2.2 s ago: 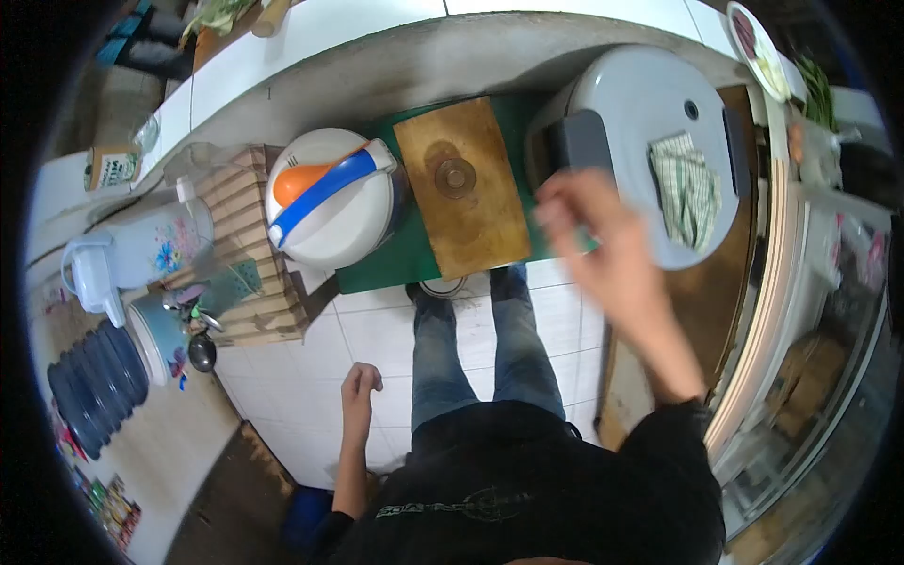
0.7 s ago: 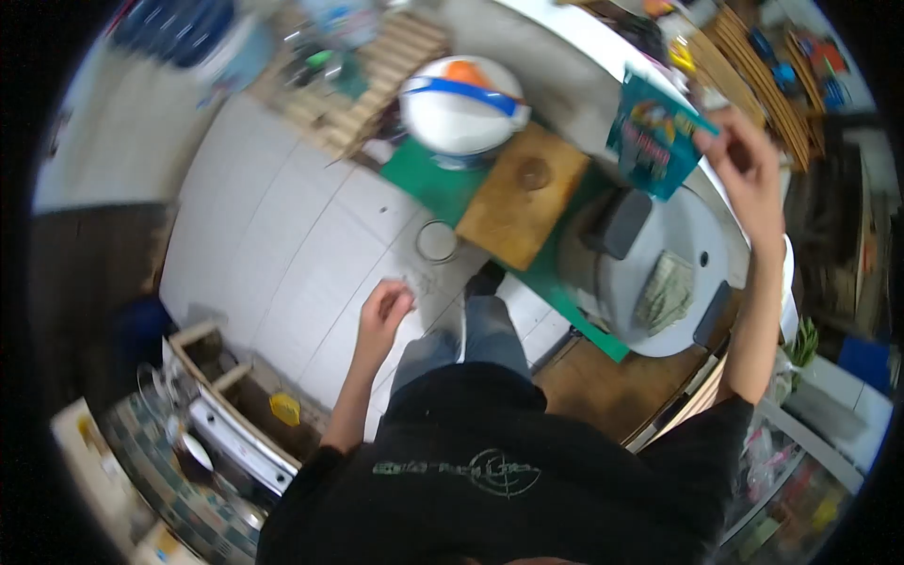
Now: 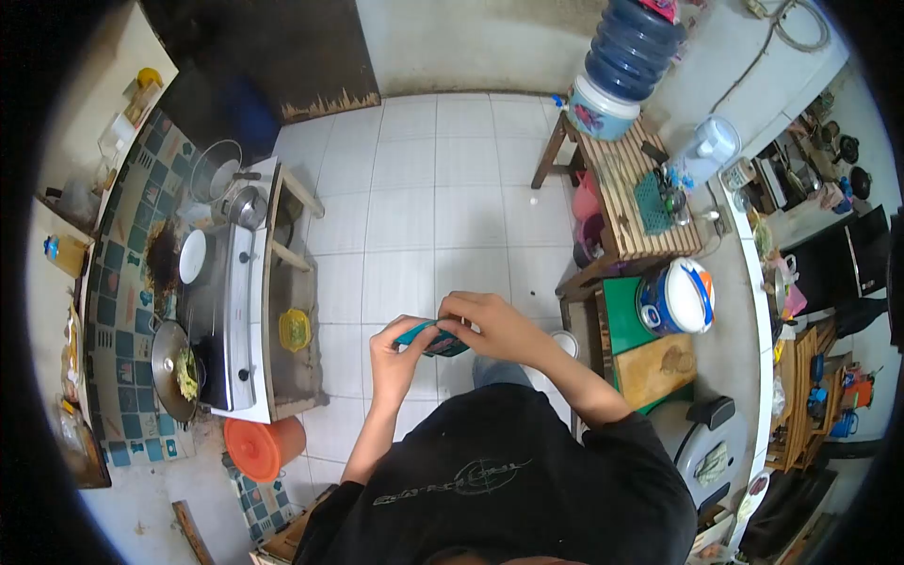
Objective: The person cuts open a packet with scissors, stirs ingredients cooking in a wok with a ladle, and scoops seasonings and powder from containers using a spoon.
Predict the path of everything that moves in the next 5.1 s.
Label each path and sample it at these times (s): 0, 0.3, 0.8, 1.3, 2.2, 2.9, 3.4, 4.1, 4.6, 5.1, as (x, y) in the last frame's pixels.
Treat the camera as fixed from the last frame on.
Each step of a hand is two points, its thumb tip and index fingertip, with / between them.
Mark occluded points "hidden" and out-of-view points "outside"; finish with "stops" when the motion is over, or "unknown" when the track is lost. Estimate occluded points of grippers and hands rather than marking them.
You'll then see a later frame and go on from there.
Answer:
teal sauce packet: (432, 340) (430, 220) (426, 90) (387, 78) (333, 56) (470, 32) (558, 69) (605, 87) (633, 118) (639, 125)
black-handled scissors: hidden hidden hidden hidden (444, 10) (509, 15) (588, 84) (604, 106) (633, 140) (639, 141)
left hand: (434, 332)/(434, 327) (422, 213)/(421, 213) (418, 84)/(417, 89) (381, 74)/(383, 77) (336, 48)/(335, 52) (475, 25)/(484, 28) (568, 68)/(570, 74) (612, 88)/(617, 95) (640, 121)/(643, 127) (646, 129)/(645, 134)
right hand: (447, 328)/(450, 321) (563, 85)/(562, 79) outside outside (435, 20)/(438, 20) (485, 23)/(492, 19) (572, 81)/(581, 87) (590, 100)/(595, 113) (621, 136)/(623, 149) (629, 135)/(632, 149)

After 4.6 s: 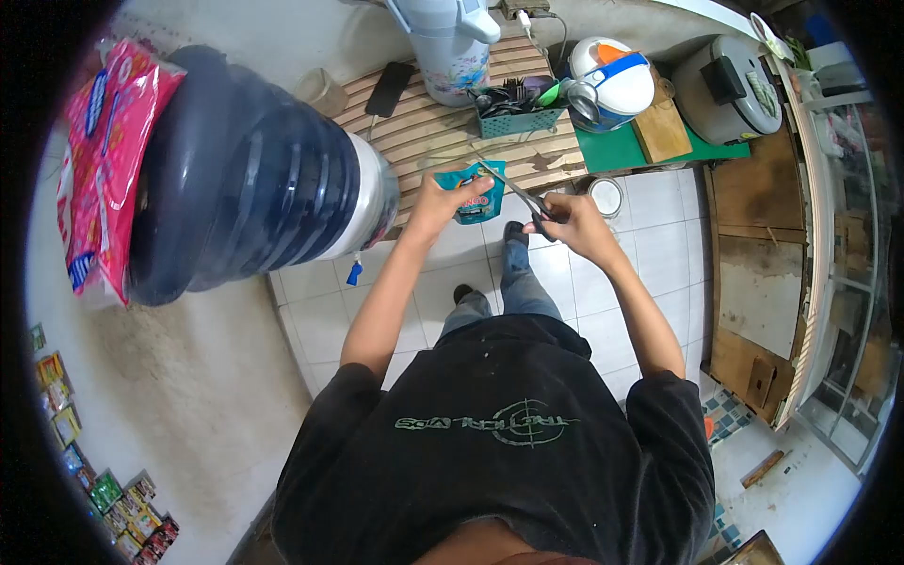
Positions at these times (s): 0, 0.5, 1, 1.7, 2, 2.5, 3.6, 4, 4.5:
teal sauce packet: (475, 192) (479, 175) (472, 182) (478, 186) (482, 183) (483, 187) (403, 268) (344, 352) (328, 400)
black-handled scissors: (523, 196) (517, 181) (510, 188) (525, 199) (525, 194) (515, 187) (203, 163) hidden (93, 237)
left hand: (491, 182)/(483, 169) (495, 166)/(492, 163) (492, 178)/(487, 174) (495, 180)/(488, 179) (499, 181)/(493, 179) (504, 188)/(499, 184) (415, 265)/(412, 260) (349, 347)/(350, 341) (324, 395)/(327, 385)
right hand: (530, 227)/(557, 225) (516, 204)/(545, 201) (513, 223)/(532, 213) (531, 238)/(555, 232) (529, 231)/(558, 226) (514, 221)/(542, 220) (535, 66)/(531, 52) unknown

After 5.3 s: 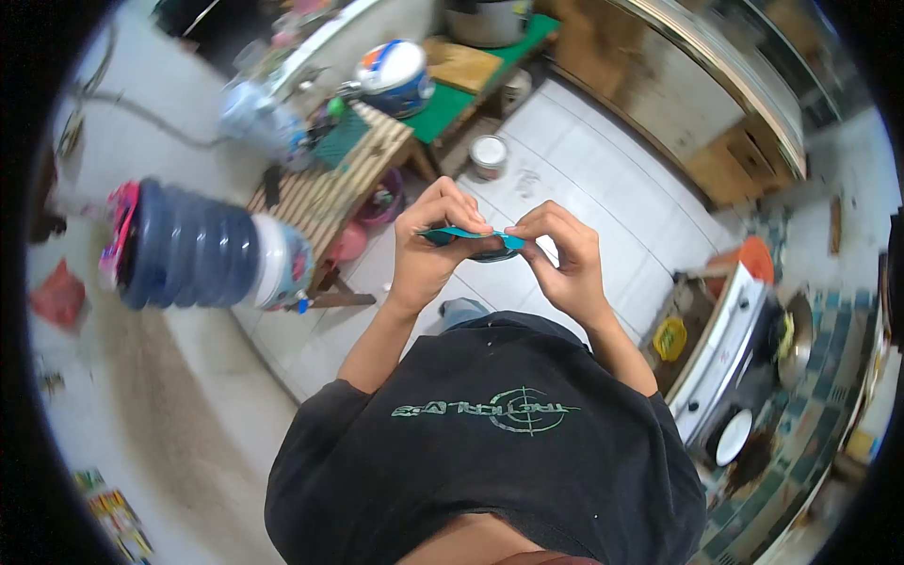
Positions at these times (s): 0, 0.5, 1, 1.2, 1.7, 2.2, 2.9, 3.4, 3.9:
teal sauce packet: (480, 243) (735, 330) (789, 255) (801, 238) (819, 278) (826, 271) (824, 254) (825, 255) (846, 278)
left hand: (501, 247)/(487, 233) (763, 322)/(758, 323) (803, 264)/(801, 257) (812, 244)/(810, 234) (824, 281)/(819, 281) (831, 273)/(829, 274) (830, 254)/(828, 256) (830, 255)/(828, 257) (855, 269)/(849, 277)
right hand: (518, 246)/(516, 238) (753, 337)/(755, 339) (801, 264)/(805, 270) (813, 246)/(816, 253) (832, 285)/(832, 290) (779, 346)/(784, 354) (790, 353)/(784, 353) (787, 354)/(781, 355) (799, 375)/(795, 385)

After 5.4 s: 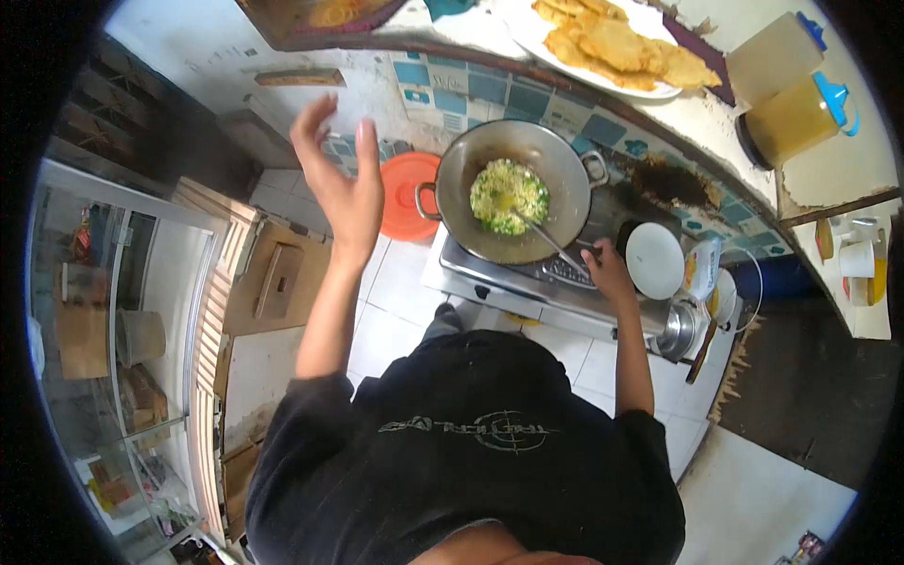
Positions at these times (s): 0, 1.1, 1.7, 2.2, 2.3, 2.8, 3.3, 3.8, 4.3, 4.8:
long metal ladle: (541, 233) (543, 218) (517, 258) hidden hidden hidden hidden hidden hidden hidden
green and white checked cloth: hidden hidden hidden hidden hidden outside outside (278, 563) (251, 544) (314, 464)
left hand: (369, 123)/(328, 99) (337, 229)/(345, 231) (372, 426)/(387, 427) outside outside outside outside (279, 564)/outside (254, 550)/(250, 543) (313, 470)/(312, 453)
right hand: (585, 252)/(598, 245) (571, 251)/(577, 252) (524, 264)/(532, 255) (426, 543)/(425, 537) (436, 563)/(435, 556) outside outside (279, 559)/(285, 558) (276, 546)/(282, 547) (416, 508)/(418, 507)

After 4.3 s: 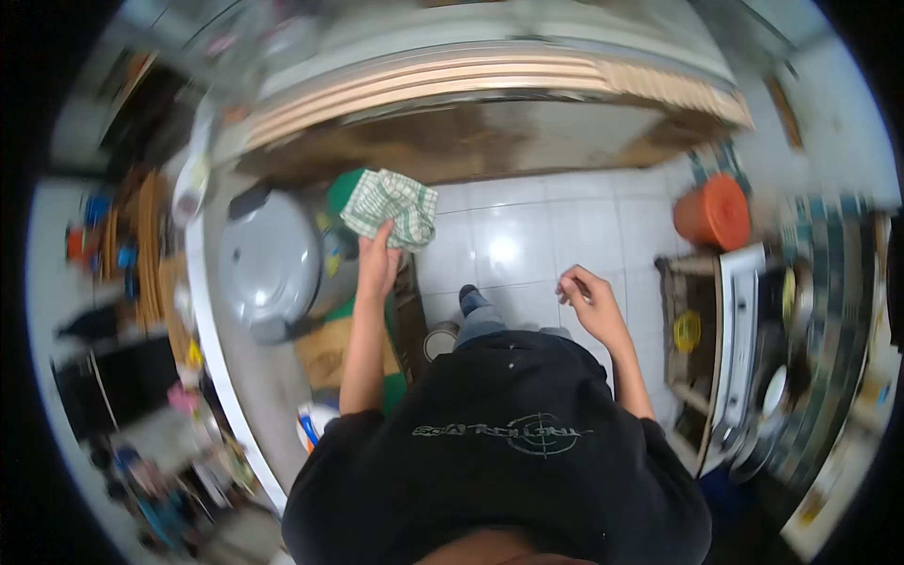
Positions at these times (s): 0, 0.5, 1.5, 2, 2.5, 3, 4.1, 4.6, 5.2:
long metal ladle: hidden hidden (801, 327) (793, 322) (816, 320) (817, 297) (806, 317) (815, 317) (800, 319)
green and white checked cloth: (391, 208) (696, 273) (783, 238) (794, 251) stops
left hand: (390, 221)/(383, 203) (698, 277)/(694, 264) (782, 252)/(778, 245) (795, 246)/(787, 243) (789, 255)/(782, 249) (785, 254)/(784, 248) (789, 252)/(784, 249) stops
right hand: (564, 279)/(564, 288) (750, 380)/(744, 381) (799, 357)/(797, 361) (792, 343)/(787, 348) (818, 339)/(816, 341) (821, 321)/(822, 315) (811, 333)/(808, 334) (816, 343)/(814, 341) (794, 354)/(799, 343)

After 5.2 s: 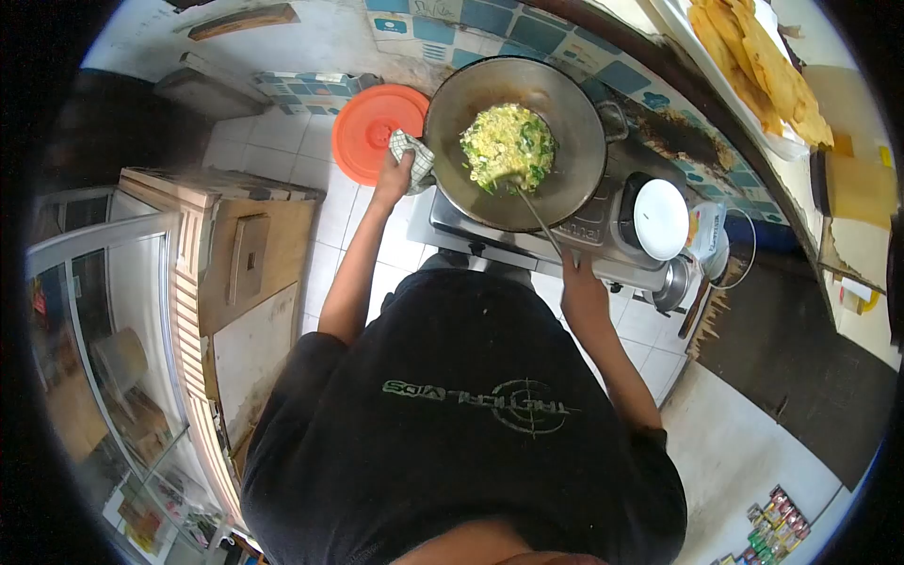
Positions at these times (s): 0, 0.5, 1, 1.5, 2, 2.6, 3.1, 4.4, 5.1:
long metal ladle: (531, 210) (517, 198) (537, 197) (553, 190) (571, 182) (561, 206) (550, 190) (543, 194) (540, 185)
right hand: (573, 286)/(571, 249) (543, 270)/(546, 240) (561, 268)/(567, 232) (590, 260)/(581, 226) (624, 245)/(610, 212) (611, 257)/(590, 228) (596, 236)/(580, 214) (571, 217)/(568, 205) (570, 219)/(566, 209)

